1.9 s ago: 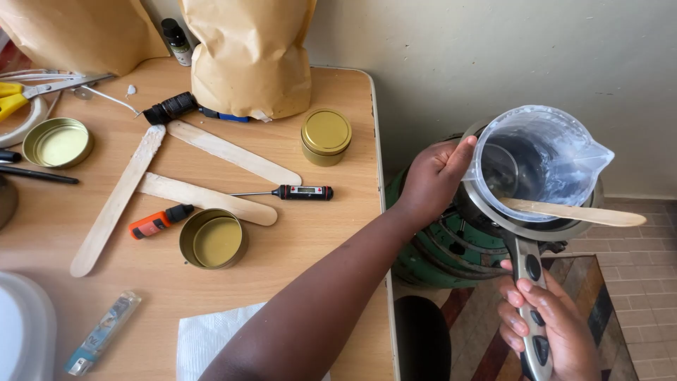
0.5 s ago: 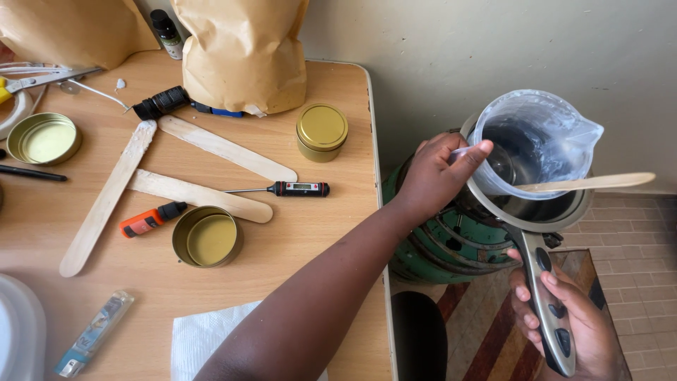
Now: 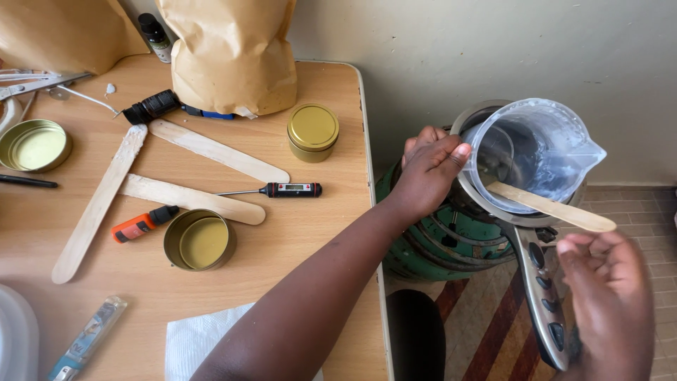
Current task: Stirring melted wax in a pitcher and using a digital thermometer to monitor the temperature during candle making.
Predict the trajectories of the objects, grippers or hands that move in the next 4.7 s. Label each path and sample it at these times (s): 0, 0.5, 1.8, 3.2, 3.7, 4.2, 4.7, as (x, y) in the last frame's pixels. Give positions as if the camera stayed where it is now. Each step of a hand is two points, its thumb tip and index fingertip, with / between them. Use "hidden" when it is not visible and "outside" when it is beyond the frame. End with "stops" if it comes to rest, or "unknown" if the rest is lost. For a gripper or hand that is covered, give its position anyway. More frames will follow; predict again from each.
wooden stirring stick: (551, 206) (535, 189) (546, 172) (547, 174) (561, 155) (558, 175) (537, 170)
right hand: (565, 248)/(576, 239) (545, 197)/(548, 184) (563, 173)/(563, 157) (559, 178)/(562, 161) (580, 160)/(574, 146) (580, 168)/(574, 160) (547, 171)/(547, 157)

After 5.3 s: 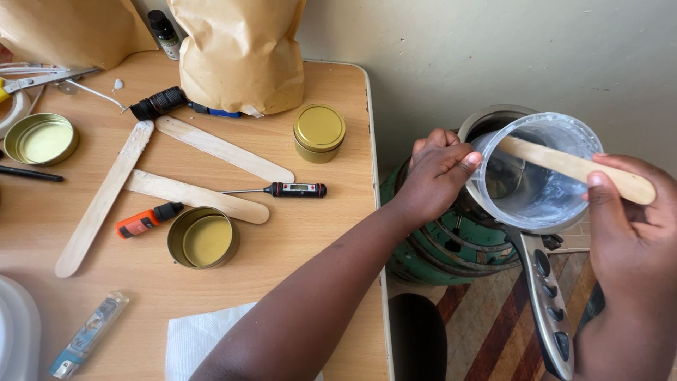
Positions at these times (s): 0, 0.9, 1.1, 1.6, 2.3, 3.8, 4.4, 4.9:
wooden stirring stick: (575, 168) (553, 177) (548, 190) (575, 174) (572, 175) (593, 180) (590, 187) (581, 181)
left hand: (474, 153)/(464, 178) (475, 153)/(464, 178) (474, 153)/(462, 177) (475, 154)/(467, 179) (474, 153)/(464, 178) (493, 168)/(481, 148) stops
right hand: (599, 173)/(600, 159) (567, 179)/(568, 162) (568, 188)/(561, 176) (597, 176)/(597, 161) (593, 184)/(594, 165) (621, 171)/(617, 155) (621, 177)/(611, 169) (614, 173)/(606, 165)

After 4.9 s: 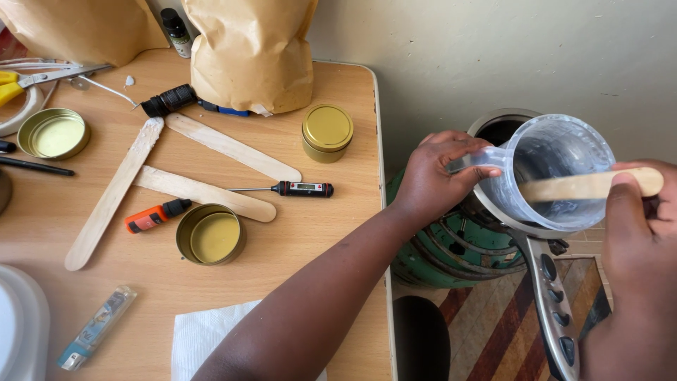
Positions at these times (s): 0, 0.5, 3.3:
wooden stirring stick: (590, 186) (600, 159) (605, 177)
right hand: (624, 179)/(616, 171) (663, 171)/(644, 160) (660, 176)/(644, 168)

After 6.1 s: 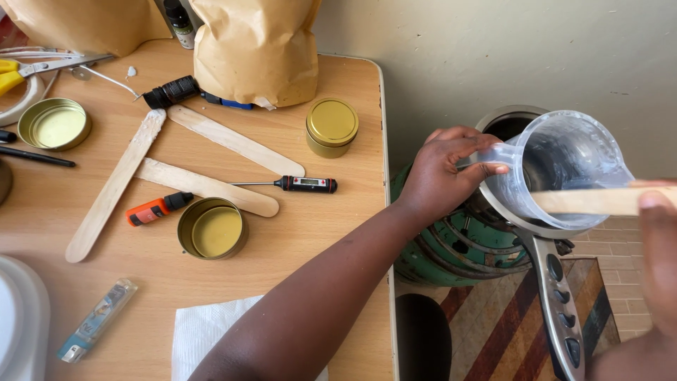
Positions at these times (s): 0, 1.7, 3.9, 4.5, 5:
clear plastic pitcher: (563, 170) (566, 164) (560, 177) (543, 179) (526, 173)
wooden stirring stick: hidden (603, 233) hidden (245, 172) (178, 156)

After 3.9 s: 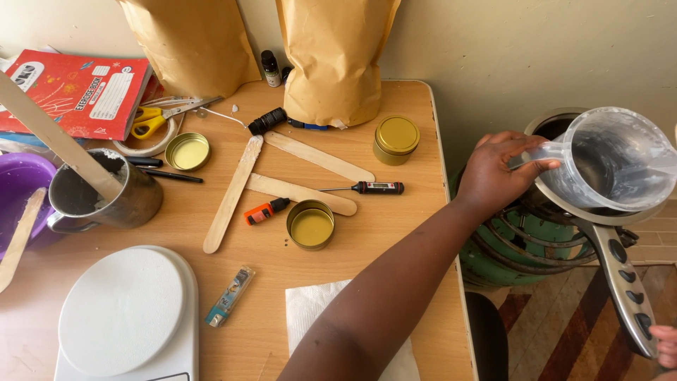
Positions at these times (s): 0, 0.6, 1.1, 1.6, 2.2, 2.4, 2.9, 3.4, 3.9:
clear plastic pitcher: (611, 162) (595, 166) (578, 161) (594, 166) (589, 158) (602, 158) (616, 155) (605, 142) (611, 142)
wooden stirring stick: hidden (340, 175) (280, 168) (279, 162) stops
digital probe thermometer: (372, 187) (372, 187) (372, 187) (383, 188) (424, 197) (470, 232) outside outside (664, 219)
left hand: (556, 165)/(546, 144) (558, 169)/(549, 144) (551, 164)/(545, 142) (557, 173)/(552, 146) (554, 162)/(547, 140) (556, 164)/(546, 142) (557, 159)/(545, 138) (555, 153)/(540, 133) (556, 152)/(547, 129)

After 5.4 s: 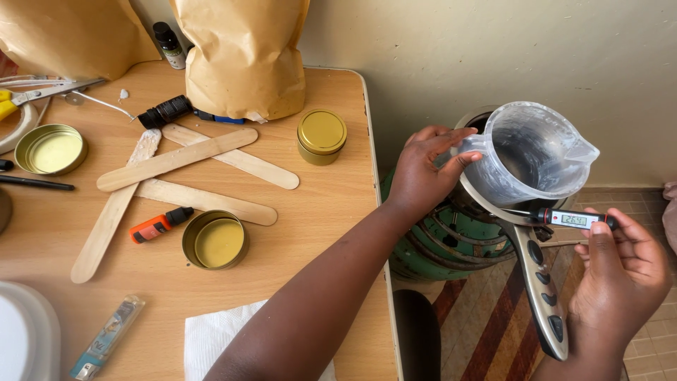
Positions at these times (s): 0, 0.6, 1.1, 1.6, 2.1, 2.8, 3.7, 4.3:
right hand: (598, 224)/(612, 213) (596, 223)/(611, 210) (595, 222)/(615, 210) (596, 222)/(611, 214) (596, 223)/(610, 214) (594, 222)/(611, 212) (598, 226)/(613, 217) (618, 236)/(638, 222)

